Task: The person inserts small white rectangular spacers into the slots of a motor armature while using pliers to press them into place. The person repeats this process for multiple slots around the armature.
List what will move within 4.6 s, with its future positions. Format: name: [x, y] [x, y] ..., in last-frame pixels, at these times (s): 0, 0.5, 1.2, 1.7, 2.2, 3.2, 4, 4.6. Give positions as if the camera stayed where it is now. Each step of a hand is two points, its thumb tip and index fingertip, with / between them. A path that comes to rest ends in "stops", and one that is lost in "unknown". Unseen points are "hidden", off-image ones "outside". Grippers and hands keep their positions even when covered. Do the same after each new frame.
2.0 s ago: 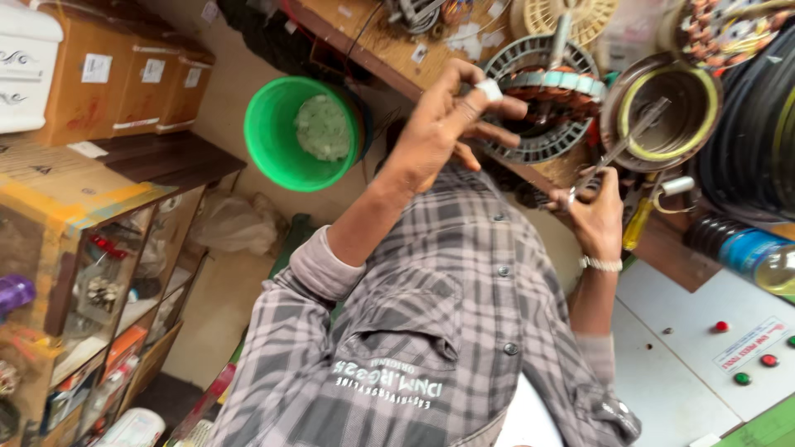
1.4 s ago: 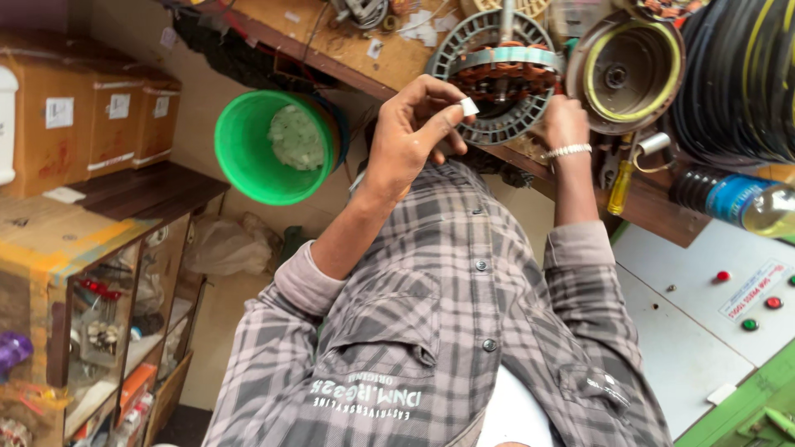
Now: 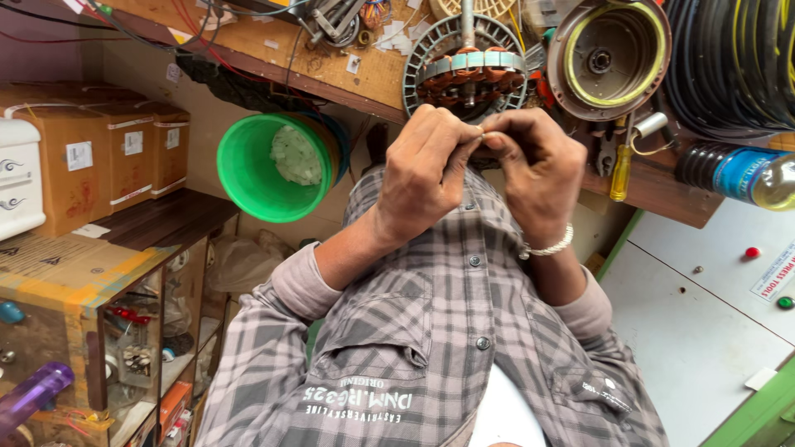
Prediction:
small white rectangular spacer: [481, 130] [499, 135] [473, 164] [460, 151] [461, 164] [504, 77] [478, 80] [472, 79]
left hand: [479, 138]/[474, 131] [485, 144]/[488, 127] [464, 166]/[468, 164] [461, 155]/[453, 154] [469, 174]/[466, 157] [469, 106]/[474, 39] [472, 87]/[485, 50] [461, 85]/[472, 58]
right hand: [484, 131]/[492, 126] [501, 134]/[512, 120] [468, 171]/[485, 165] [465, 153]/[468, 144] [461, 172]/[468, 163] [510, 74]/[521, 71] [484, 81]/[494, 80] [477, 83]/[483, 80]

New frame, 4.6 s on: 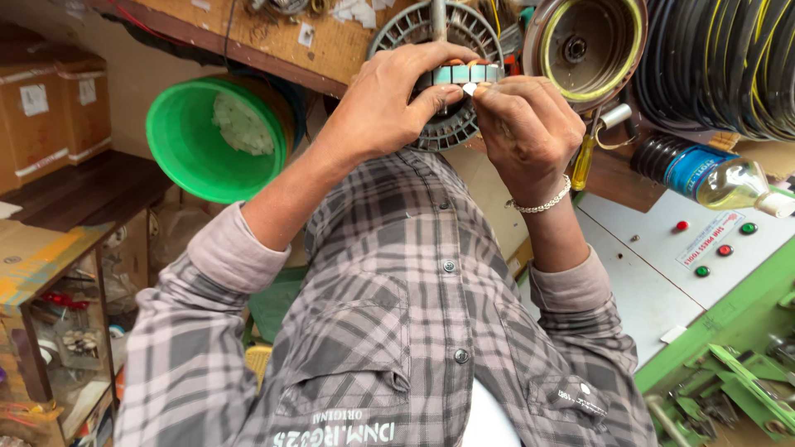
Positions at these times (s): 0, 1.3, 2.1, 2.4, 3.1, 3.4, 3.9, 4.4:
copper-wound motor armature with shaft: [450, 76] [450, 65] [459, 68] [462, 62] [455, 84] [446, 100] [432, 96] [432, 93]
small white rectangular spacer: [470, 88] [470, 75] [479, 82] [483, 75] hidden hidden hidden hidden
left hand: [455, 91]/[470, 59] [470, 75]/[456, 20] [462, 90]/[475, 28] [467, 86]/[480, 30] [470, 103]/[476, 54] [471, 126]/[462, 74] [459, 123]/[443, 82] [455, 122]/[443, 77]
right hand: [474, 92]/[484, 93] [468, 83]/[486, 43] [491, 93]/[487, 78] [495, 85]/[489, 69] [476, 96]/[507, 61] [460, 118]/[481, 79] [449, 123]/[467, 86] [447, 120]/[465, 88]

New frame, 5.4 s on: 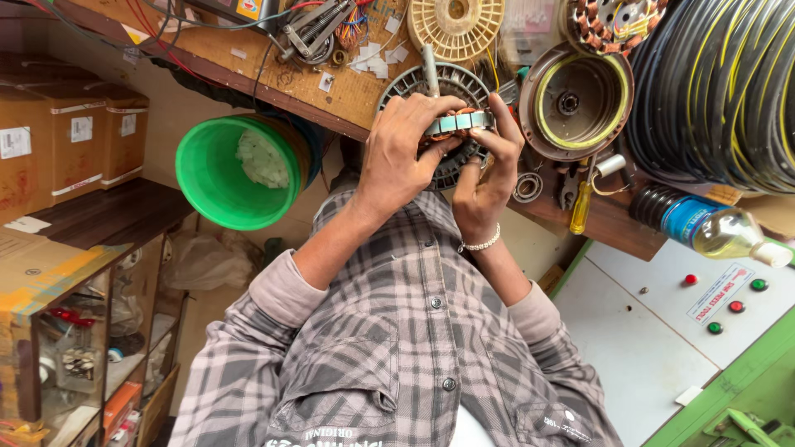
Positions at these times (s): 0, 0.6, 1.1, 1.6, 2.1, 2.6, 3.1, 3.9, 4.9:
metal scissors: hidden hidden hidden hidden [481, 197] [532, 181] [445, 195] [421, 185] [416, 185]
copper-wound motor armature with shaft: [447, 124] [422, 129] [454, 118] stops
small white rectangular spacer: hidden hidden hidden hidden [326, 86] [429, 137] [434, 151] [403, 141] [401, 153]
left hand: [458, 138]/[462, 98] [423, 167]/[415, 121] [373, 100]/[354, 59] [350, 135]/[356, 114] [321, 88]/[320, 78] [425, 135]/[426, 123] [425, 148]/[431, 134] [398, 132]/[401, 134] [391, 152]/[393, 139]
right hand: [477, 160]/[477, 130] [467, 144]/[468, 137] [478, 170]/[489, 152] [466, 184]/[488, 164] [467, 214]/[482, 190] [465, 248]/[473, 209] [425, 285]/[415, 230] [416, 271]/[405, 235] [399, 278]/[386, 220]

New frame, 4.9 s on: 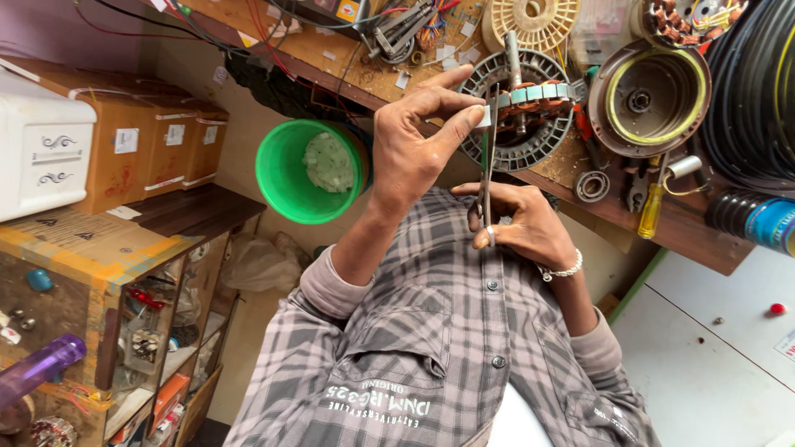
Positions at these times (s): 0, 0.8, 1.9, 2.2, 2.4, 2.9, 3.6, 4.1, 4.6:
metal scissors: [489, 155] [573, 153] hidden hidden [605, 147] stops
small white rectangular spacer: [483, 117] [463, 104] [522, 176] [529, 179] [524, 174] [522, 157] [514, 179] [527, 205] [520, 194]
left hand: [474, 115]/[476, 104] [457, 102]/[466, 72] [513, 173]/[517, 167] [521, 180]/[524, 175] [517, 175]/[520, 167] [521, 171]/[524, 151] [507, 182]/[510, 177] [514, 211]/[515, 206] [510, 193]/[515, 187]
right hand: [467, 245]/[455, 193] [545, 206]/[571, 172] [520, 173]/[532, 168] [531, 184]/[541, 178] [528, 177]/[537, 171] [531, 158]/[536, 159] [512, 184]/[525, 171] [532, 216]/[547, 206] [522, 201]/[532, 186]

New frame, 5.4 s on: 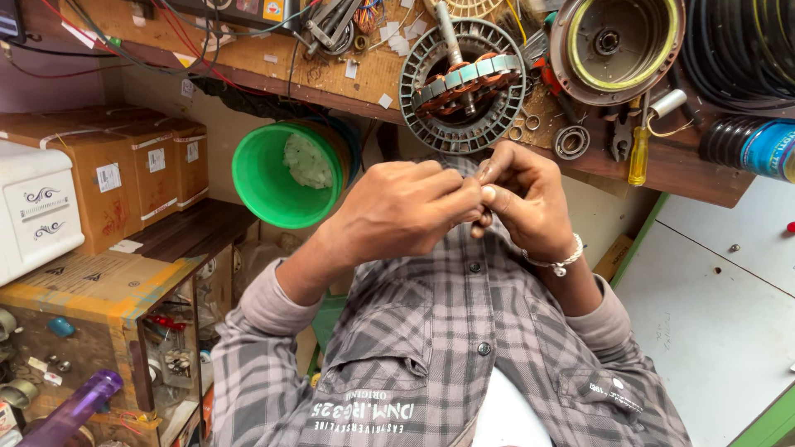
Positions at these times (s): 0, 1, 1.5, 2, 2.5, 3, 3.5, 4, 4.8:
copper-wound motor armature with shaft: [466, 79] [456, 78] [447, 75] [449, 76] [448, 76] [445, 71] [443, 78] [442, 79] [451, 107]
small white rectangular spacer: [482, 189] [473, 85] [453, 81] [447, 80] [446, 79] [449, 74] [445, 78] [441, 77] hidden
left hand: [467, 214]/[473, 192] [470, 96]/[471, 50] [458, 90]/[454, 43] [442, 87]/[448, 52] [448, 96]/[433, 33] [442, 79]/[419, 40] [439, 82]/[423, 42] [434, 76]/[418, 47] [456, 115]/[430, 92]
right hand: [485, 186]/[490, 180] [483, 80]/[486, 82] [465, 80]/[465, 82] [456, 86]/[451, 81] [446, 85]/[459, 53] [449, 80]/[454, 40] [439, 79]/[446, 51] [439, 74]/[443, 48] [445, 118]/[454, 78]

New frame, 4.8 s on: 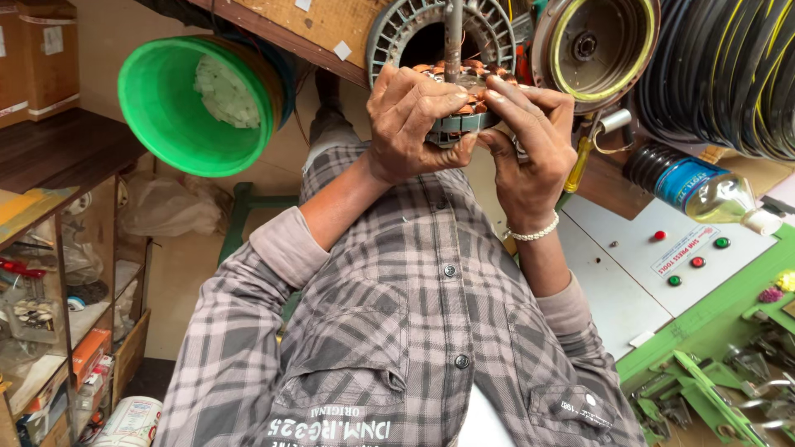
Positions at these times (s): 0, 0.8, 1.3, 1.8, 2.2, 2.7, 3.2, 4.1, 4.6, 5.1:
metal scissors: hidden hidden hidden [516, 137] [559, 183] [511, 174] [495, 162] [506, 171] [491, 166] [512, 171]
copper-wound motor armature with shaft: [455, 104] [476, 67] [496, 72] stops
small white rectangular spacer: [342, 50] [342, 50] [366, 49] [360, 43] [404, 60] [498, 108] [479, 100] [483, 107] [480, 105] [455, 69]
left hand: [481, 131]/[459, 98] [512, 104]/[514, 46] [364, 99]/[358, 49] [351, 54]/[357, 32] [408, 69]/[415, 50] [530, 122]/[534, 113] [503, 112]/[504, 108] [494, 137]/[504, 114] [494, 136]/[499, 119] [461, 95]/[476, 74]
right hand: [467, 130]/[490, 89] [505, 129]/[502, 123] [504, 132]/[520, 113] [492, 157]/[524, 130] [495, 209]/[503, 188] [477, 268]/[465, 206] [474, 261]/[463, 213] [466, 273]/[452, 198] [458, 264]/[445, 205] [481, 200]/[479, 171]

